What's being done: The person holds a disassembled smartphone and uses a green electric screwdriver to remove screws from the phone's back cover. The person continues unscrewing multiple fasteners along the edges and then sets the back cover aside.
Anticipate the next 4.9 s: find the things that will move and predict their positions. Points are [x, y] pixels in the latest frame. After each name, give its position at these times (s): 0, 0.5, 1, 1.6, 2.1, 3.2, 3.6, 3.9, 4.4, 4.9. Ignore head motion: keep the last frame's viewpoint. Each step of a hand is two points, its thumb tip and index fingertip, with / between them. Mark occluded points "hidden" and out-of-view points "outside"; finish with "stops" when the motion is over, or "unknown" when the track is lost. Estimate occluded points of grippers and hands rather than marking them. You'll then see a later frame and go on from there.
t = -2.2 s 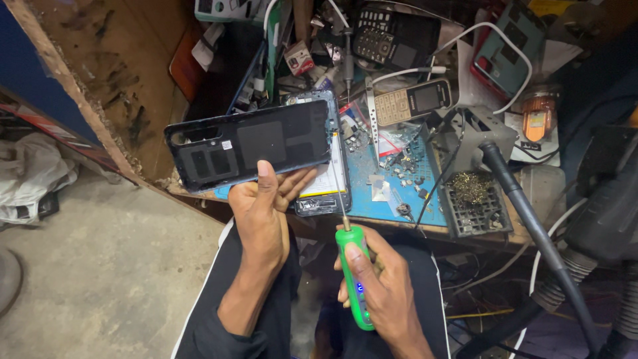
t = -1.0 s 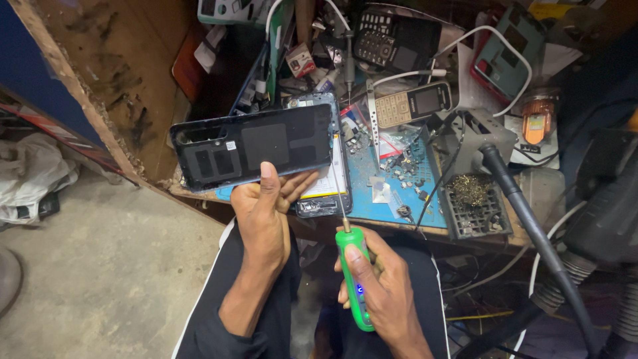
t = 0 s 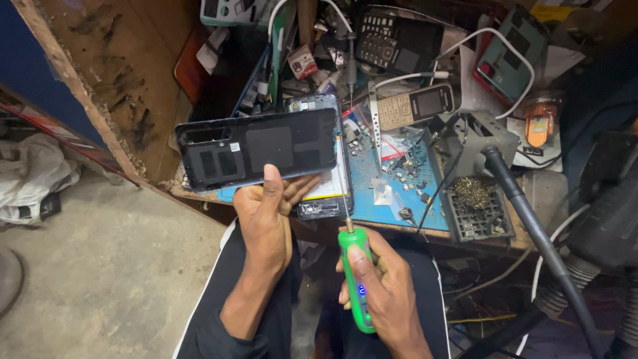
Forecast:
black phone back cover: [257, 149] [254, 148] [250, 147] [248, 147] [249, 147] [247, 148] [251, 147] [251, 147] [300, 159] [323, 190]
green electric screwdriver: [359, 274] [355, 276] [357, 274] [354, 275] [357, 274] [355, 277] [352, 277] [359, 275] [377, 271] [363, 279]
left hand: [266, 171]/[284, 207] [264, 167]/[283, 204] [262, 167]/[295, 165] [259, 167]/[293, 163] [260, 169]/[294, 165] [258, 166]/[294, 164] [260, 165]/[278, 196] [260, 166]/[290, 170] [307, 181]/[312, 175] [312, 177]/[265, 116]
right hand: [354, 252]/[342, 233] [348, 254]/[339, 234] [351, 253]/[341, 233] [347, 254]/[339, 234] [350, 252]/[339, 234] [348, 256]/[340, 234] [345, 256]/[338, 236] [352, 255]/[344, 233] [383, 266]/[371, 219] [366, 277]/[348, 233]

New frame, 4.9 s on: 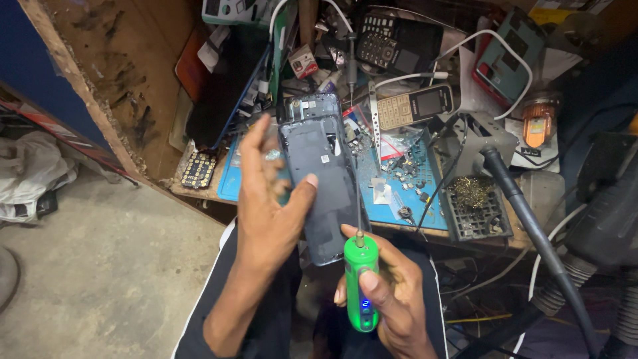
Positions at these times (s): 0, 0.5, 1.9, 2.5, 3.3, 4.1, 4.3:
black phone back cover: [322, 189] [332, 188] [340, 188] [347, 182] [345, 186] [338, 189] [337, 189]
left hand: [312, 177]/[265, 116] [345, 172]/[331, 135] [344, 149]/[299, 139] [342, 108]/[298, 101] [309, 123]/[291, 92] [352, 161]/[306, 126] [348, 157]/[302, 128]
right hand: [365, 276]/[347, 232] [359, 271]/[349, 230] [351, 265]/[350, 232] [354, 263]/[357, 226] [356, 268]/[358, 230] [353, 272]/[354, 234] [350, 274]/[353, 235]

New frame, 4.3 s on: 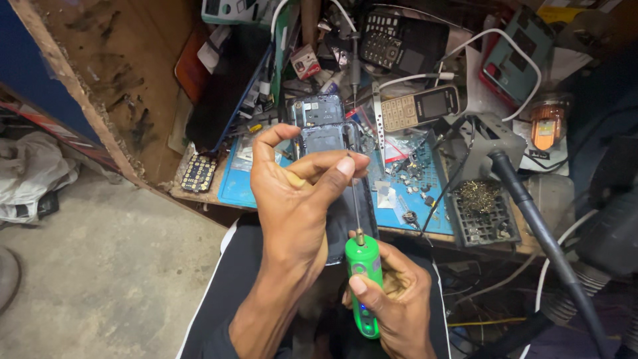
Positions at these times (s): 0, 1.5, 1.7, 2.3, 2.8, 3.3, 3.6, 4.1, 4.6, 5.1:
black phone back cover: [337, 193] [337, 197] [334, 198] [339, 195] [364, 180] [356, 150] [252, 105] [269, 103] [271, 101] [278, 102]
green electric screwdriver: [365, 281] [367, 285] [365, 287] [372, 283] [382, 280] [378, 279] [358, 284] [351, 285] stops
left hand: [348, 162]/[301, 132] [359, 169]/[335, 123] [355, 169]/[321, 126] [306, 145]/[286, 133] [353, 215]/[336, 171] [332, 190]/[320, 156] [259, 149]/[246, 126] [269, 148]/[256, 121] [276, 149]/[262, 118] [278, 151]/[264, 120]
right hand: [350, 280]/[353, 239] [357, 283]/[355, 243] [358, 288]/[351, 246] [368, 281]/[359, 239] [387, 273]/[372, 233] [382, 272]/[367, 231] [361, 263]/[340, 238] [347, 270]/[333, 245] [353, 266]/[330, 244] [347, 264]/[333, 261]

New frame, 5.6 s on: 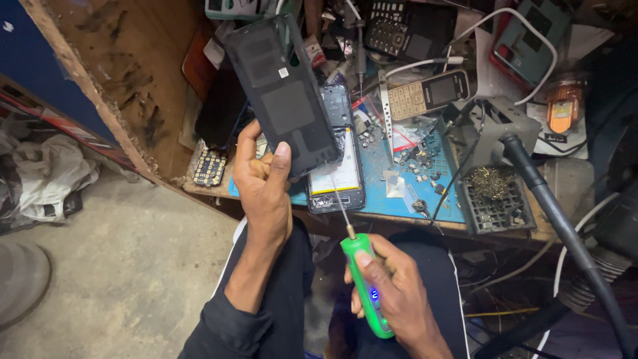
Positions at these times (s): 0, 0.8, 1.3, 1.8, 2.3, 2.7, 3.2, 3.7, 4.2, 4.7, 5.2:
left hand: [285, 147]/[269, 119] [283, 146]/[269, 124] [283, 147]/[268, 125] [282, 147]/[267, 126] [283, 147]/[268, 127] [282, 147]/[265, 125] [286, 146]/[268, 125] [287, 146]/[269, 125] [289, 144]/[272, 123] [289, 144]/[272, 124] [297, 140]/[278, 122]
right hand: [359, 254]/[346, 257] [354, 259]/[342, 252] [353, 260]/[341, 250] [351, 260]/[341, 247] [352, 259]/[341, 249] [347, 262]/[339, 250] [347, 261]/[339, 249] [346, 262]/[338, 249] [345, 268]/[339, 247] [348, 259]/[341, 248] [352, 262]/[344, 247]

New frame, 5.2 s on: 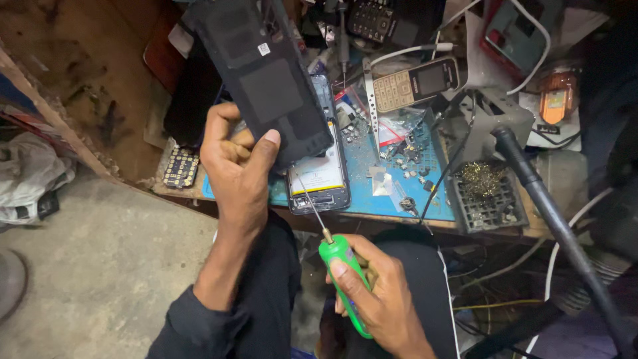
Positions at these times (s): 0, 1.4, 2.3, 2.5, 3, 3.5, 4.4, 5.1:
black phone back cover: [261, 78] [247, 73] [258, 73] [258, 72] [263, 73] [254, 75] [246, 76] [245, 75]
green electric screwdriver: [347, 281] [334, 269] [350, 261] [349, 264] [349, 267] stops
left hand: [273, 133]/[252, 114] [255, 121]/[245, 98] [257, 123]/[248, 93] [261, 123]/[253, 94] [263, 126]/[255, 101] [257, 125]/[247, 100] [267, 129]/[239, 103] [267, 129]/[241, 104]
right hand: [333, 264]/[326, 247] [326, 250]/[319, 231] [340, 249]/[334, 223] [341, 248]/[331, 225] [341, 248]/[334, 227] [338, 252]/[334, 230] stops

